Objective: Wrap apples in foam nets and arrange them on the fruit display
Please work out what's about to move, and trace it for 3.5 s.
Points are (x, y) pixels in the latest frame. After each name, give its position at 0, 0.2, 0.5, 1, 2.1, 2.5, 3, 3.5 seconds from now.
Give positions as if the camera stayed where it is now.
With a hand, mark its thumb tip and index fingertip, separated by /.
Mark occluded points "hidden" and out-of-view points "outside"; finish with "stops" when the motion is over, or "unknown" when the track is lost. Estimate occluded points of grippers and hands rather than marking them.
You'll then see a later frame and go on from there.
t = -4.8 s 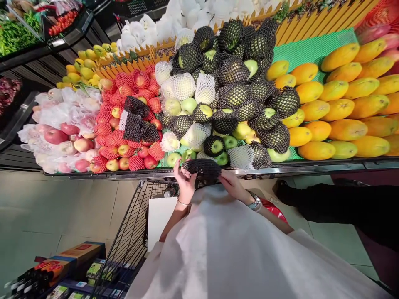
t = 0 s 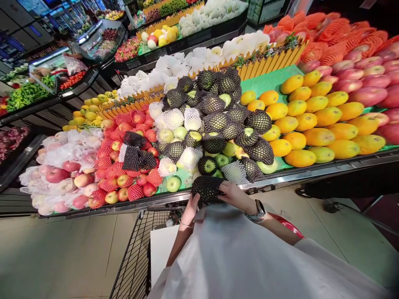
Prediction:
green apple: (204, 193) (203, 190) (200, 189) (198, 193) (163, 196) (172, 186) (171, 187) hidden
black foam net: (207, 189) (203, 189) (200, 189) (197, 194) (162, 196) (173, 185) (171, 186) hidden
green apple: (173, 184) (173, 184) (173, 184) (173, 184) (178, 185) (183, 184) stops
black foam net: (138, 159) (138, 159) (138, 159) (138, 159) (138, 159) (138, 159) (138, 159) (183, 174)
left hand: (198, 191)/(202, 190) (194, 192)/(199, 192) (185, 188)/(190, 185) (189, 195)/(190, 183) (164, 201)/(153, 195) (181, 193)/(176, 178) (133, 165)/(135, 167) (170, 181)/(166, 184)
right hand: (214, 193)/(216, 197) (213, 195)/(205, 193) (203, 196)/(193, 190) (200, 203)/(191, 196) (180, 191)/(177, 181) (187, 188)/(182, 179) (195, 198)/(189, 190) (208, 182)/(201, 178)

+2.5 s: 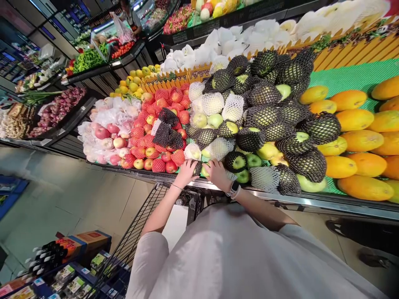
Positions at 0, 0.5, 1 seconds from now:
black foam net: (168, 136) (168, 135) (212, 160)
left hand: (199, 177)/(198, 162) (162, 138)/(163, 141) (197, 162)/(192, 164)
right hand: (207, 175)/(204, 165) (214, 186)/(209, 177) (236, 175)/(229, 169)

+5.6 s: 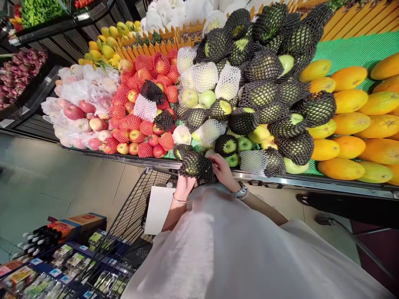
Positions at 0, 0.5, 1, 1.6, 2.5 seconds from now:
green apple: (195, 165) (194, 164) (202, 159) (196, 150) (197, 149)
black foam net: (197, 165) (196, 164) (200, 159) (196, 150) (197, 149)
black foam net: (164, 121) (164, 121) (164, 121) (164, 121) (157, 116)
right hand: (210, 162)/(205, 159) (208, 167)/(197, 164) (198, 171)/(201, 153) (200, 163)/(194, 158) (221, 170)/(214, 164)

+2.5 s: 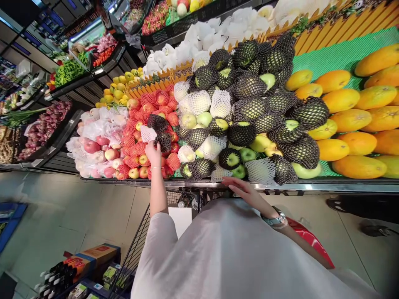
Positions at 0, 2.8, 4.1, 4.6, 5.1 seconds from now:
green apple: (247, 155) (257, 154) (248, 167) (260, 169) (277, 150)
black foam net: (163, 140) (298, 174) (245, 168) (259, 169) (277, 150)
left hand: (159, 143)/(160, 144) (252, 163)/(257, 144) (234, 167)/(238, 161) (264, 182)/(262, 157) (266, 149)/(280, 139)
right hand: (228, 184)/(222, 178) (286, 171)/(282, 162) (241, 185)/(245, 154) (263, 184)/(262, 151) (279, 161)/(289, 144)

